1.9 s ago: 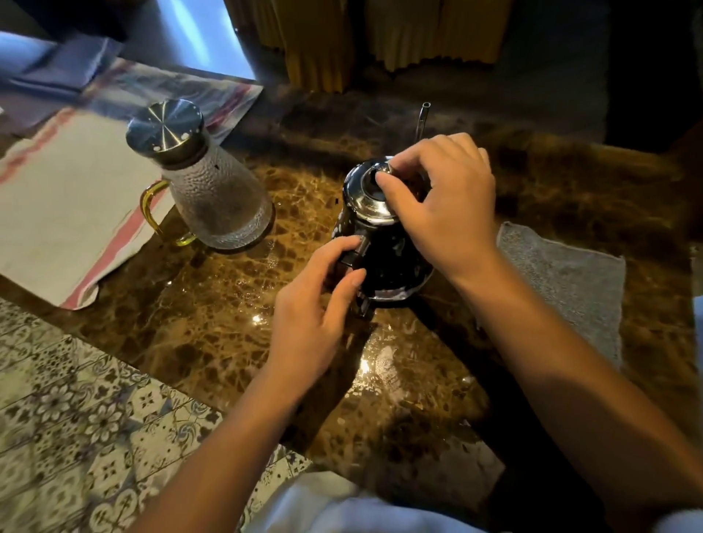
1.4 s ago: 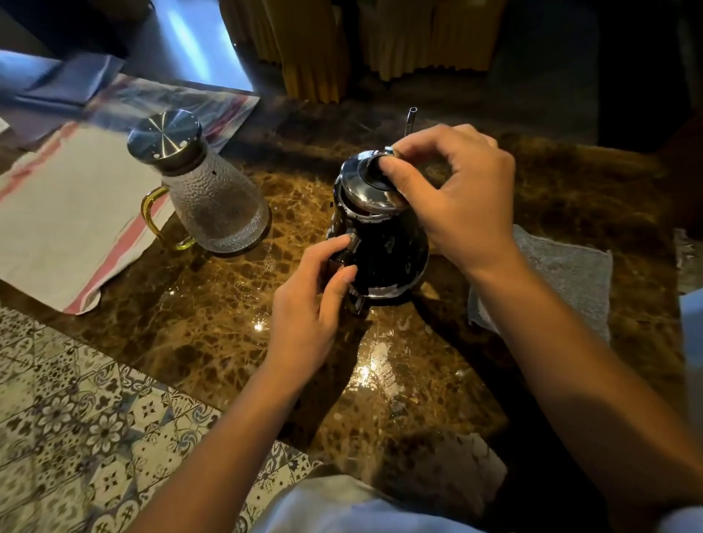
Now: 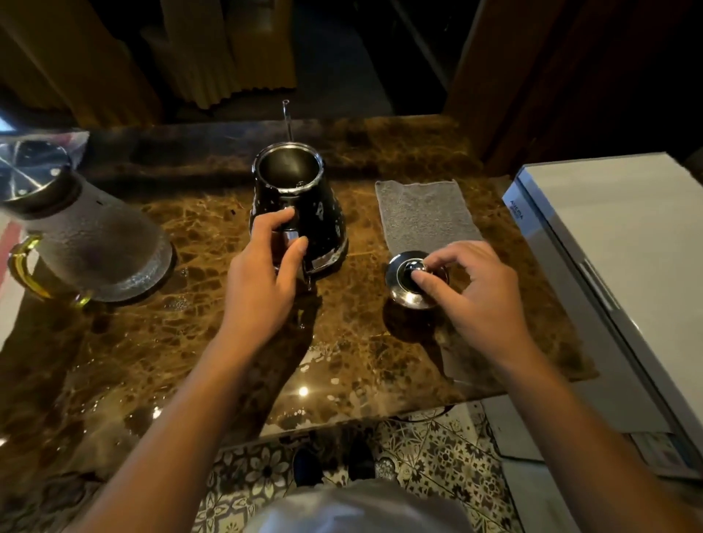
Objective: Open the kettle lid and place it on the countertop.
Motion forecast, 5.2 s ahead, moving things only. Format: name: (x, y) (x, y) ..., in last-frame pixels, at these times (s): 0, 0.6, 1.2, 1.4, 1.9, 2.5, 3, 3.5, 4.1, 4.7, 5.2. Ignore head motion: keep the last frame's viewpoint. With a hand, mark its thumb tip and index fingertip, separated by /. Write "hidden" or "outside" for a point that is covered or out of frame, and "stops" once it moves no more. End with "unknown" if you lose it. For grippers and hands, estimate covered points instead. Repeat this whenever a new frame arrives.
chrome kettle lid with knob: (415, 278) (412, 328) (410, 333) stops
textured glass pitcher with yellow handle: (93, 242) (93, 242) (93, 242) (93, 242) (93, 242) (93, 242) (91, 240) (90, 230) (92, 222) stops
flat round steel pitcher lid: (30, 171) (30, 171) (30, 171) (30, 171) (30, 171) (30, 171) (19, 167) (16, 146) (54, 171) (304, 328) (327, 340)
left hand: (300, 241)/(289, 211) (301, 239)/(287, 210) (300, 241)/(282, 209) (290, 246)/(270, 214) (48, 276)/outside (13, 255)/outside (24, 254)/(32, 233) (12, 251)/(25, 228) (19, 254)/(31, 231) (34, 255)/(28, 227) (42, 255)/(30, 227)
right hand: (418, 275)/(425, 268) (413, 329)/(418, 322) (410, 337)/(417, 329) (416, 309)/(418, 299) (260, 222)/(249, 162) (18, 185)/(17, 118) outside/(2, 145) outside/(6, 127) (39, 211)/(55, 137) (282, 357)/(303, 305) (300, 372)/(322, 326)

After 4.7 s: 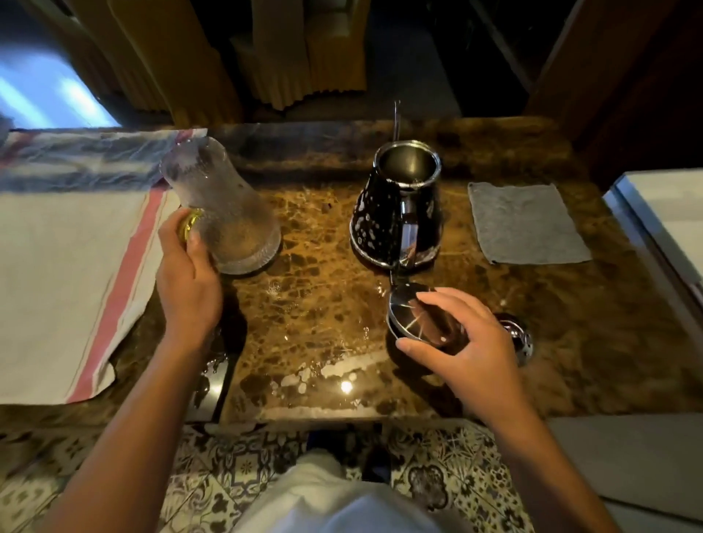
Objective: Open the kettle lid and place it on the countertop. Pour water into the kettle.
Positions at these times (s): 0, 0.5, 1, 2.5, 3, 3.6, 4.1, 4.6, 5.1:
black gooseneck kettle: (399, 209) (399, 209) (399, 209) (383, 211) (340, 221) stops
textured glass pitcher with yellow handle: (224, 209) (224, 209) (225, 208) (218, 211) (217, 207) (223, 219) (223, 215) (239, 210) (240, 199)
flat round steel pitcher lid: (422, 318) (428, 334) (425, 337) (416, 333) stops
left hand: (194, 233)/(189, 209) (199, 233)/(190, 209) (222, 246)/(193, 206) (187, 223)/(201, 259) (185, 216)/(207, 255) (157, 196)/(175, 236) (144, 155)/(156, 193) (181, 128)/(184, 176) (236, 122)/(202, 156)
right hand: (401, 342)/(416, 297) (400, 362)/(421, 320) (406, 359)/(424, 315) (378, 219)/(377, 244) (338, 230)/(334, 267) (332, 220)/(337, 263) (333, 222)/(331, 262) (333, 222)/(340, 268) (334, 223)/(342, 268)

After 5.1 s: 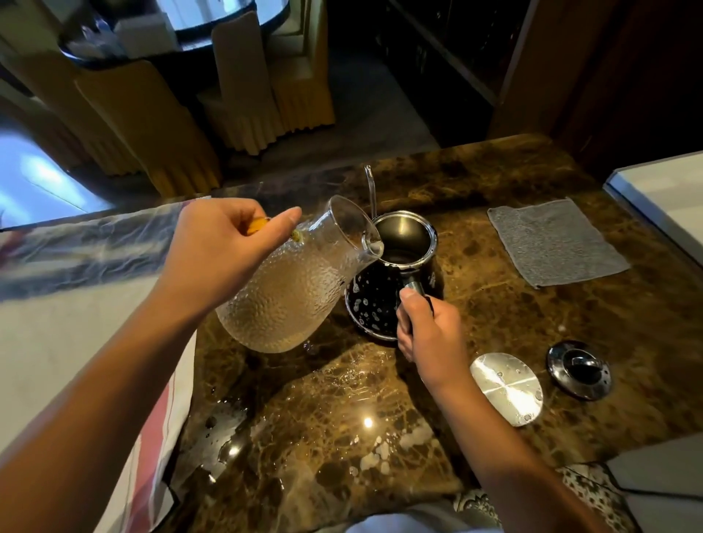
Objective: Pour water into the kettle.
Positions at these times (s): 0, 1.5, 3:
textured glass pitcher with yellow handle: (294, 280) (276, 254) (283, 240)
left hand: (296, 211)/(266, 252) (343, 200)/(273, 192) (358, 189)/(286, 176)

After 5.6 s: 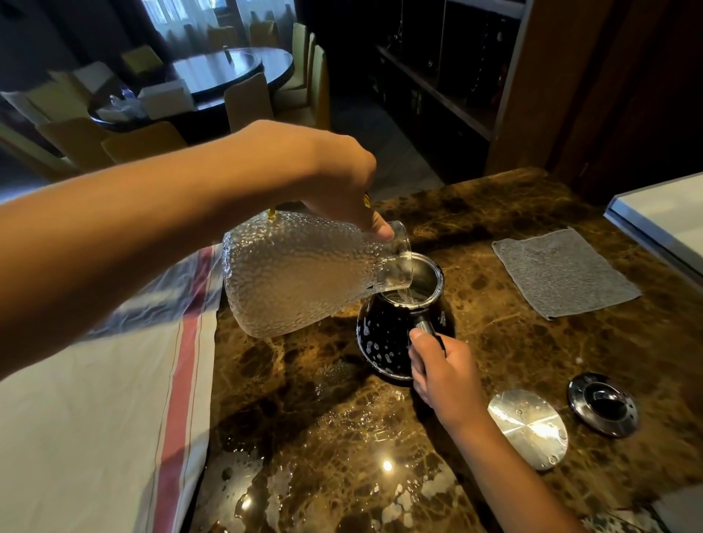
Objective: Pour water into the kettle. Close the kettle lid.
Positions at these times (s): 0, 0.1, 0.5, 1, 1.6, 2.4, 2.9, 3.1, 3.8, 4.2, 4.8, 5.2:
textured glass pitcher with yellow handle: hidden (310, 266) (313, 263) (311, 268) (309, 281) (268, 317) (271, 324) (273, 325) (272, 328) (271, 328) stops
flat round steel pitcher lid: (527, 429) (527, 429) (527, 429) (527, 429) (527, 429) (527, 429) (527, 429) (527, 429) (527, 429) (516, 425) (444, 315) (282, 278)
right hand: (411, 333)/(425, 372) (411, 333)/(424, 371) (411, 332)/(424, 370) (410, 331)/(425, 371) (409, 334)/(417, 373) (411, 334)/(420, 371) (411, 333)/(418, 372) (412, 333)/(417, 371) (447, 359)/(463, 339) (475, 441)/(492, 382) (404, 332)/(433, 256) (251, 302)/(265, 237)

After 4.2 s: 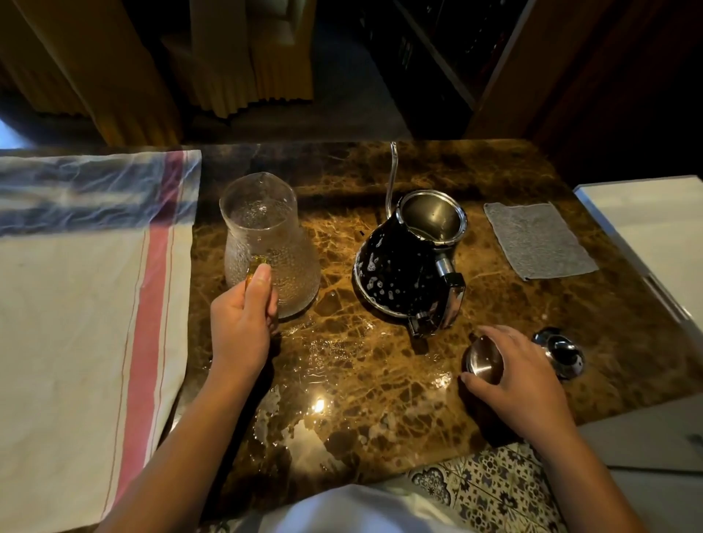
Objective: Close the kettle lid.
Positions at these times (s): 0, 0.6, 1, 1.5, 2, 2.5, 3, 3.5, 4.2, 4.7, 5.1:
chrome kettle lid with knob: (560, 353) (560, 353) (560, 353) (560, 353) (560, 353) (560, 353) (560, 353) (560, 353) (582, 354) (573, 334) (543, 240)
textured glass pitcher with yellow handle: (270, 248) (270, 248) (269, 250) (263, 263) (266, 265) (267, 266) (272, 263) stops
flat round steel pitcher lid: (494, 363) (502, 245) (334, 181) (244, 191) (251, 196) (251, 202) (257, 199) stops
left hand: (258, 268)/(275, 316) (261, 270)/(278, 311) (260, 267)/(276, 314) (259, 276)/(274, 315) (260, 270)/(280, 309) (256, 268)/(277, 311) (258, 283)/(235, 268) (437, 295)/(402, 259) (467, 285)/(455, 259) (453, 289)/(450, 264) (431, 298)/(421, 269)
right hand: (457, 375)/(477, 326) (465, 256)/(504, 184) (294, 202)/(318, 130) (206, 209)/(210, 147) (216, 219)/(216, 175) (213, 220)/(214, 186) (264, 244)/(251, 195) (534, 253)/(524, 212) (570, 346)/(579, 347) (568, 324)/(569, 329) (548, 222)/(543, 227)

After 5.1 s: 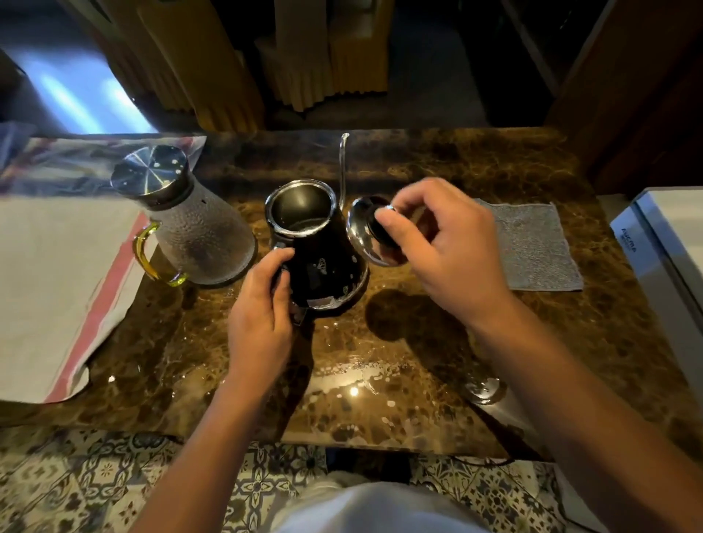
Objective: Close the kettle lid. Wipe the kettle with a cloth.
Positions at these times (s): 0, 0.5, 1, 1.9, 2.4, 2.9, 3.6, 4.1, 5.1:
black gooseneck kettle: (319, 253) (311, 255) (312, 258) (310, 259) (311, 255) (324, 238) (335, 235) (333, 235) (330, 249)
chrome kettle lid with knob: (379, 231) (282, 203) (289, 209) (292, 211) (297, 209) (315, 189) stops
small gray cloth: (529, 246) (529, 246) (529, 246) (529, 246) (529, 246) (529, 246) (529, 246) (516, 246) (369, 190)
left hand: (283, 278)/(284, 251) (271, 278)/(276, 252) (270, 279)/(278, 252) (268, 277)/(274, 250) (262, 286)/(263, 247) (301, 264)/(299, 228) (316, 248)/(310, 231) (313, 239)/(306, 228) (298, 252)/(289, 243)
right hand: (386, 211)/(393, 217) (274, 181)/(291, 185) (273, 186)/(290, 188) (265, 188)/(286, 190) (284, 184)/(293, 182) (308, 163)/(305, 162) (423, 162)/(422, 139) (462, 230)/(496, 206) (390, 163)/(370, 170)

